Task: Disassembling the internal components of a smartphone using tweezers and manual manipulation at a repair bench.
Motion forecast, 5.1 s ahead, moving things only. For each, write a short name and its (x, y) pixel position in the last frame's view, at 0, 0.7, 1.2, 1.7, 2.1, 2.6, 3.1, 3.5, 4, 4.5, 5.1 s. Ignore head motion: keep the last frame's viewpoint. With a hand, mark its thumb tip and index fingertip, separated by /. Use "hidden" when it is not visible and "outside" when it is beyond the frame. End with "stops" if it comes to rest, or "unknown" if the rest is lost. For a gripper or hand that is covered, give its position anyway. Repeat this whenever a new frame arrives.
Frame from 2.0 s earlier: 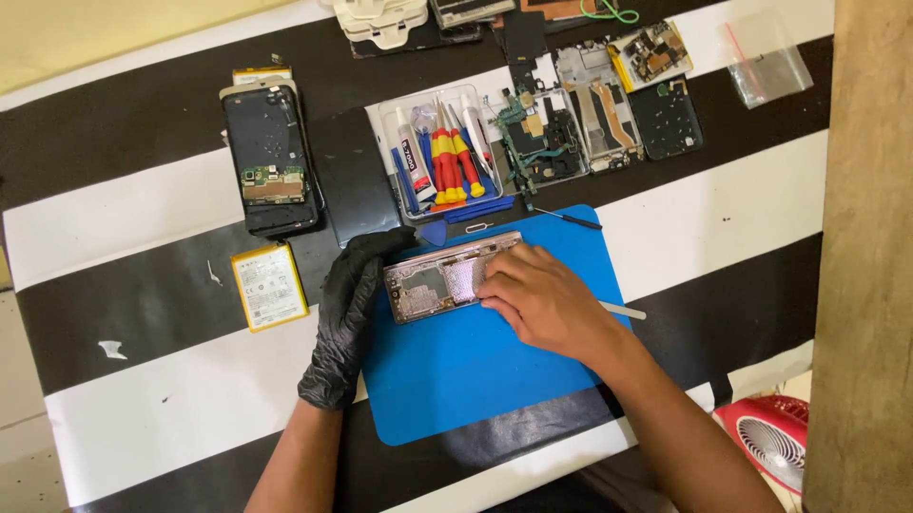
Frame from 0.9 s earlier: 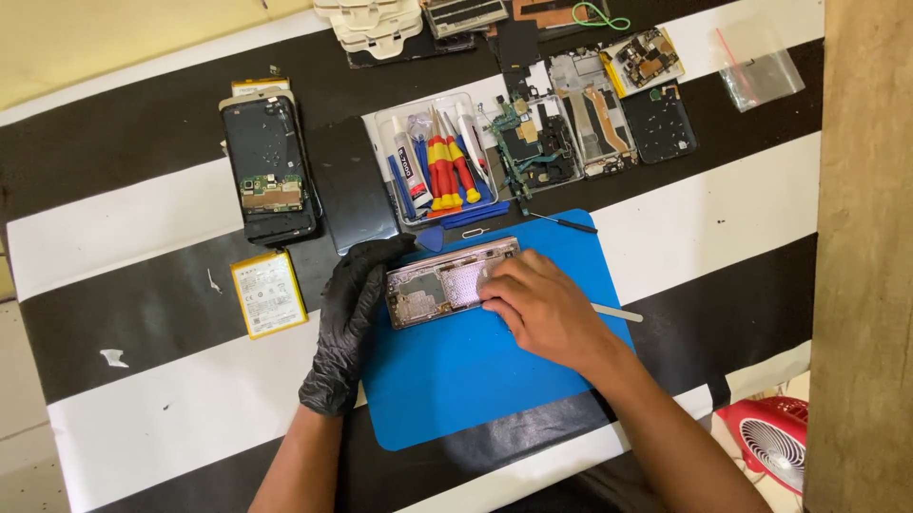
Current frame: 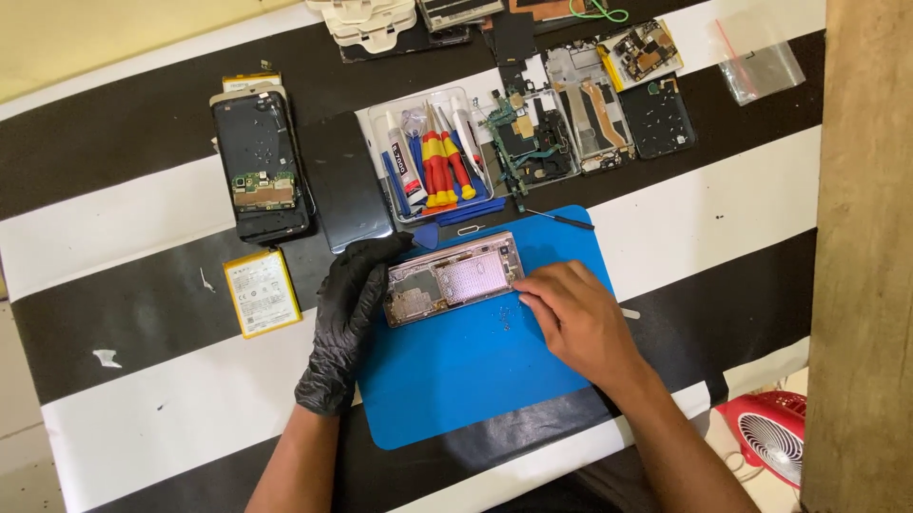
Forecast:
left hand: (393, 266)/(402, 239) (393, 263)/(406, 238) (398, 267)/(406, 243) (397, 265)/(407, 242) (398, 265)/(408, 239) (399, 268)/(409, 240) (391, 261)/(396, 234) (382, 263)/(395, 235) (368, 281)/(360, 199) (417, 290)/(392, 231) (393, 262)/(385, 266)
right hand: (522, 296)/(514, 291) (481, 301)/(478, 305) (508, 304)/(506, 310) (501, 294)/(497, 296) (459, 308)/(459, 310) (492, 300)/(492, 294) (492, 297)/(483, 235) (494, 301)/(479, 235) (481, 315)/(521, 245) (499, 290)/(501, 256) (504, 278)/(505, 253)

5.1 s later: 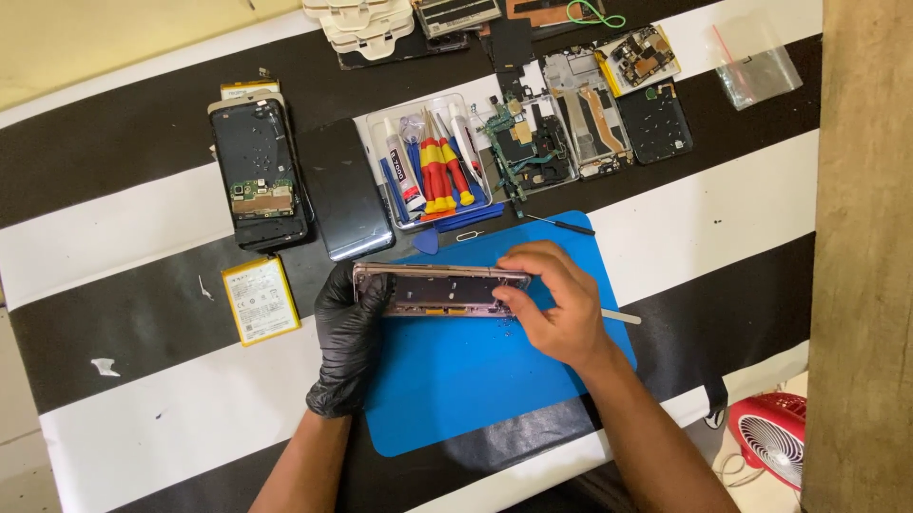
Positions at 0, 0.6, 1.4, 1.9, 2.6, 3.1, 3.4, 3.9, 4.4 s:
pink smartphone frame: (441, 291) (433, 287) (434, 282) (441, 287) (438, 286) (413, 263) (415, 262) (417, 267) (430, 277)
left hand: (391, 268)/(384, 273) (382, 255)/(378, 265) (387, 250)/(384, 263) (405, 258)/(393, 272) (398, 253)/(389, 264) (356, 243)/(355, 243) (354, 246)/(354, 242) (361, 247)/(361, 239) (374, 267)/(370, 261)
right hand: (503, 284)/(504, 260) (515, 298)/(525, 308) (505, 265)/(501, 258) (497, 258)/(496, 267) (527, 258)/(527, 273) (492, 322)/(489, 329) (502, 298)/(495, 293) (480, 294)/(517, 260) (498, 279)/(494, 269)

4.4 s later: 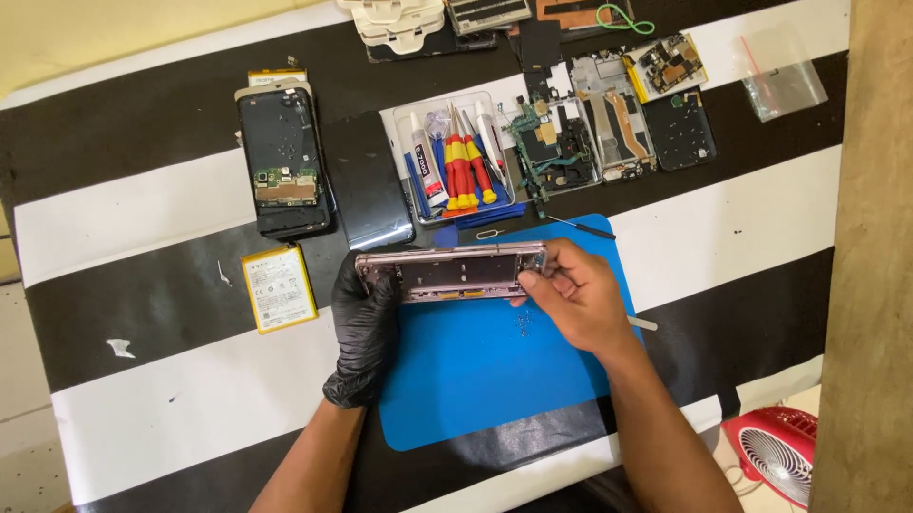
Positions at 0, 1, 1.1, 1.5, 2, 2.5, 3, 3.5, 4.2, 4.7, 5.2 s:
pink smartphone frame: (451, 274) (478, 279) (479, 278) (478, 279) (479, 276) (461, 276) (436, 292) (414, 300) (417, 286) (423, 303) (435, 319)
left hand: (396, 261)/(391, 255) (381, 272)/(409, 281) (386, 269)/(414, 277) (386, 261)/(417, 273) (374, 273)/(408, 263) (406, 243)/(409, 198) (364, 273)/(368, 201) (336, 246)/(403, 223) (332, 232)/(404, 216) (343, 269)/(402, 263) (359, 244)/(439, 232)
right hand: (521, 278)/(517, 268) (541, 269)/(531, 258) (544, 267)/(534, 256) (545, 268)/(534, 257) (541, 278)/(541, 261) (519, 292)/(518, 278) (493, 321)/(491, 320) (459, 377)/(456, 336) (465, 362)/(457, 268) (480, 362)/(458, 284) (479, 385)/(446, 309)

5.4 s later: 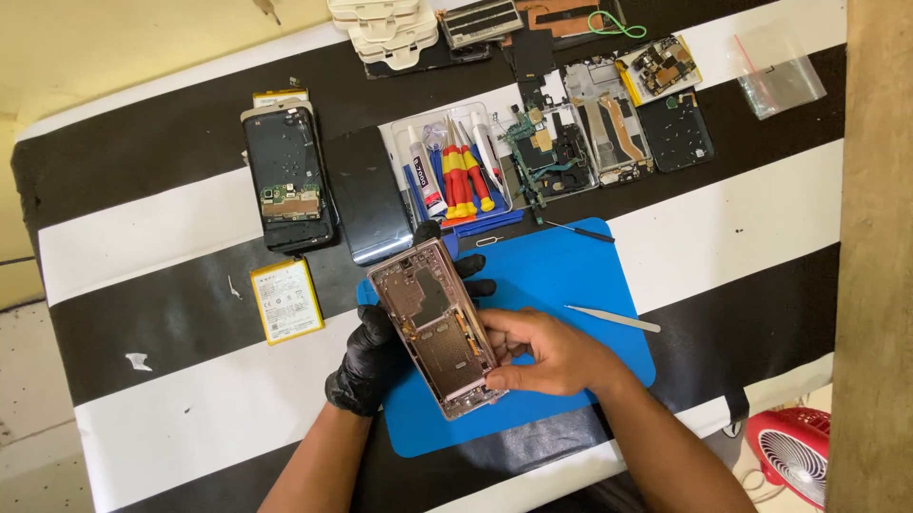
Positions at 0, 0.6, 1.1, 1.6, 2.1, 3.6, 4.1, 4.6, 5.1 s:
pink smartphone frame: (437, 328) (443, 320) (464, 286) (466, 284) (466, 283) (477, 310) (431, 299) (388, 301) (411, 318)
left hand: (374, 261)/(437, 246) (403, 314)/(435, 273) (421, 295)/(437, 286) (438, 298)/(439, 285) (441, 301)/(439, 278) (460, 336)/(456, 334) (417, 299)/(418, 285) (380, 301)/(375, 276) (396, 330)/(402, 303)
right hand: (480, 393)/(447, 324) (483, 375)/(450, 307) (501, 346)/(479, 271) (499, 340)/(479, 264) (498, 340)/(478, 268) (509, 372)/(485, 293) (523, 319)/(504, 273) (595, 288)/(580, 276) (617, 326)/(616, 315)

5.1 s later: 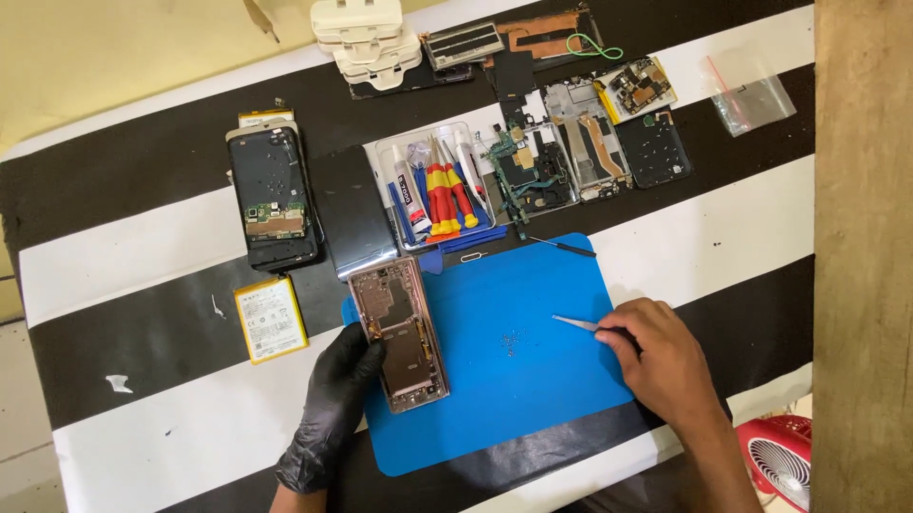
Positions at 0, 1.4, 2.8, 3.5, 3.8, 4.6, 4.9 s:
metal tweezers: (596, 328) (506, 360) (534, 321) (541, 308) (545, 313) (554, 331) (546, 337)
left hand: (382, 346)/(389, 318) (375, 340)/(381, 313) (380, 340)/(387, 315) (379, 340)/(387, 316) (387, 336)/(393, 324) (391, 335)/(378, 357) (388, 336)/(378, 349)
right hand: (601, 338)/(600, 327) (511, 372)/(511, 366) (533, 324)/(530, 318) (543, 312)/(540, 307) (547, 318)/(544, 314) (549, 344)/(546, 330) (544, 349)/(539, 333)

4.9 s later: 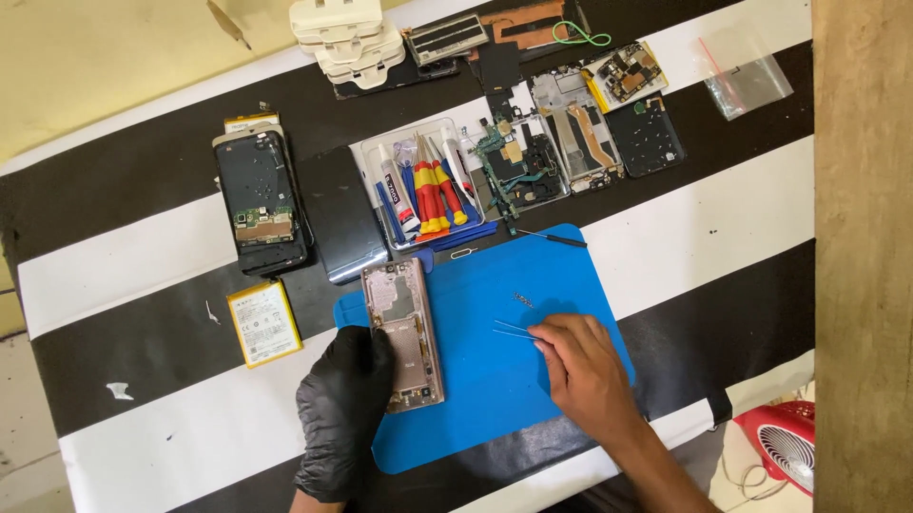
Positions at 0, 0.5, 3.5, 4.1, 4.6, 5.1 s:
pink smartphone frame: (404, 335) (429, 367) (455, 379) stops
left hand: (380, 336)/(371, 350) (412, 372)/(398, 382) (403, 330)/(404, 306) (409, 328)/(409, 305) (406, 295)/(406, 315) (409, 294)/(412, 305)

